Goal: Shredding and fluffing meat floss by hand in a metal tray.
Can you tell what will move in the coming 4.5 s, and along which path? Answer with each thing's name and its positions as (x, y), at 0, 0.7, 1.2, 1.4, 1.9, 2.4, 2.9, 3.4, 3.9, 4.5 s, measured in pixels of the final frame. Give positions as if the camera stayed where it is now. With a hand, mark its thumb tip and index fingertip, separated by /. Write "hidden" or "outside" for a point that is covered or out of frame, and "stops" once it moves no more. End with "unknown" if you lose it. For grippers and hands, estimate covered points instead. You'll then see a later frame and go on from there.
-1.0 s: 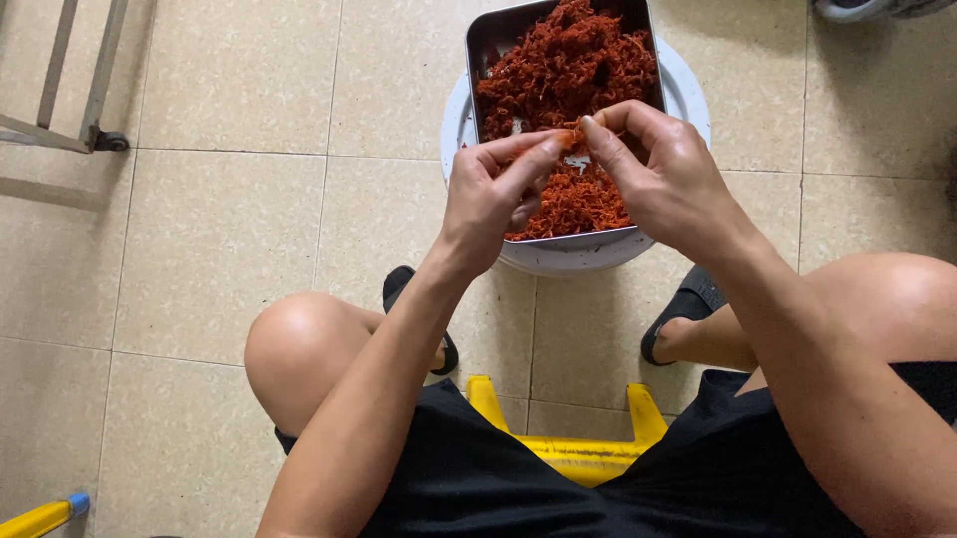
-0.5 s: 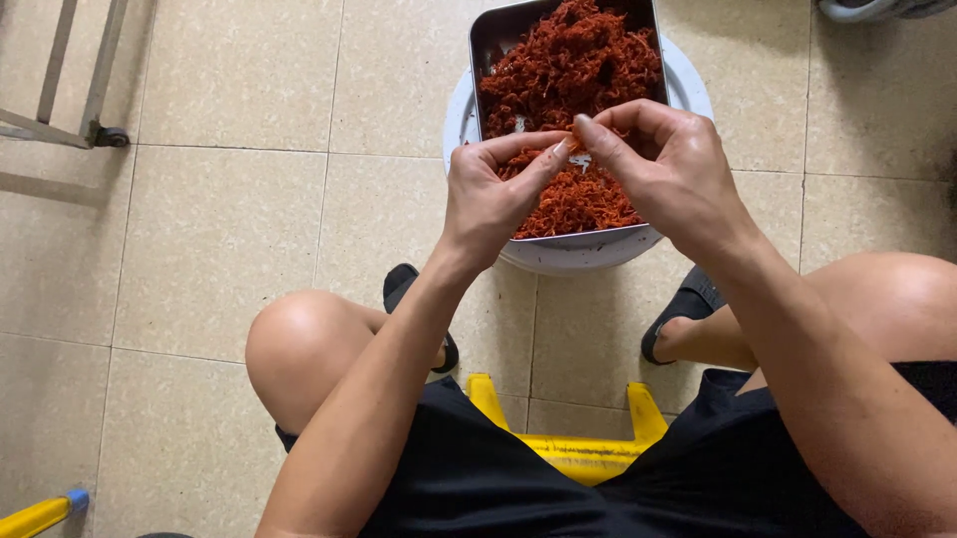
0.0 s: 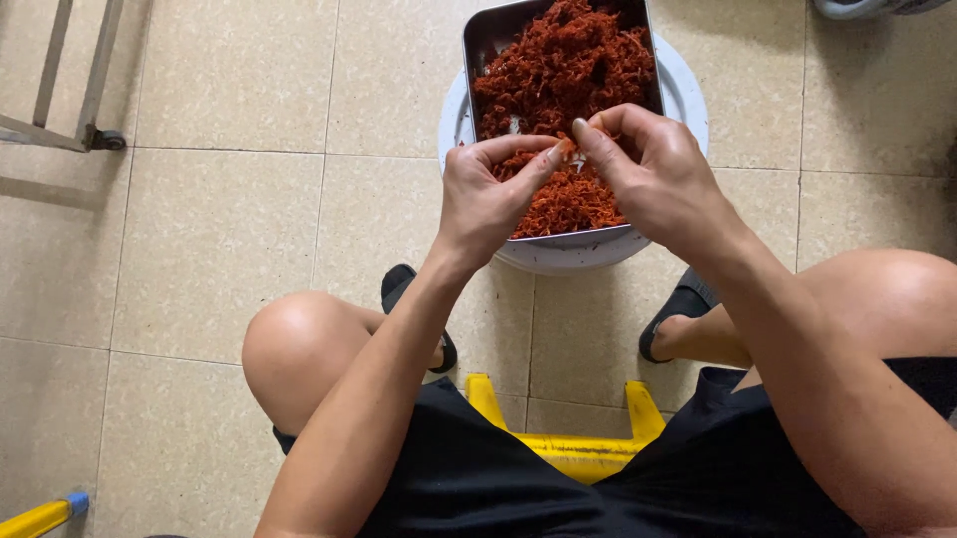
small clump of red meat floss: (567, 148) (571, 150) (556, 148) (567, 151) (566, 151) (558, 154) (535, 166) (539, 163) (525, 162) (529, 161)
left hand: (560, 153)/(564, 138) (561, 157)/(568, 140) (550, 152)/(551, 141) (557, 158)/(563, 143) (546, 159)/(553, 148) (553, 159)/(556, 152) (537, 146)/(551, 162) (521, 126)/(567, 155) (510, 121)/(541, 181) (509, 119)/(543, 183)
right hand: (582, 137)/(579, 143) (581, 142)/(580, 151) (603, 119)/(598, 129) (584, 136)/(578, 128) (586, 148)/(583, 160) (570, 159)/(575, 163) (585, 180)/(576, 155) (574, 154)/(563, 158) (597, 136)/(583, 141) (591, 153)/(584, 154)

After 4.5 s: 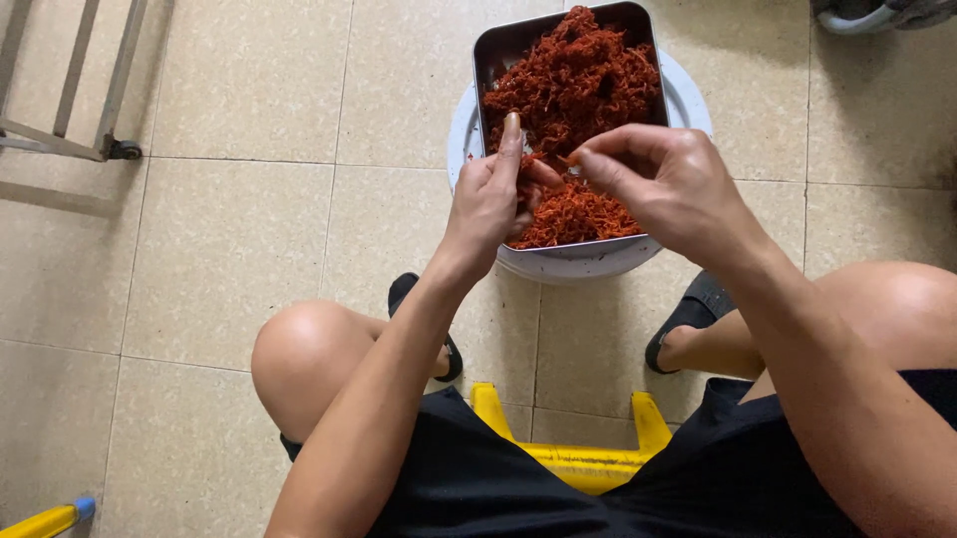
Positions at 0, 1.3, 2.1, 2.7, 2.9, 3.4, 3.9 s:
small clump of red meat floss: (529, 167) (526, 241) (532, 207) (527, 222) (519, 175) (481, 116) hidden
left hand: (509, 126)/(544, 189) (514, 227)/(520, 258) (530, 216)/(532, 209) (528, 215)/(531, 225) (512, 175)/(522, 171) (496, 70)/(500, 83) (472, 16)/(463, 40)
right hand: (591, 159)/(584, 160) (550, 227)/(544, 229) (551, 190)/(555, 197) (570, 177)/(564, 182) (576, 170)/(570, 155) (569, 170)/(565, 161) (583, 197)/(564, 180)

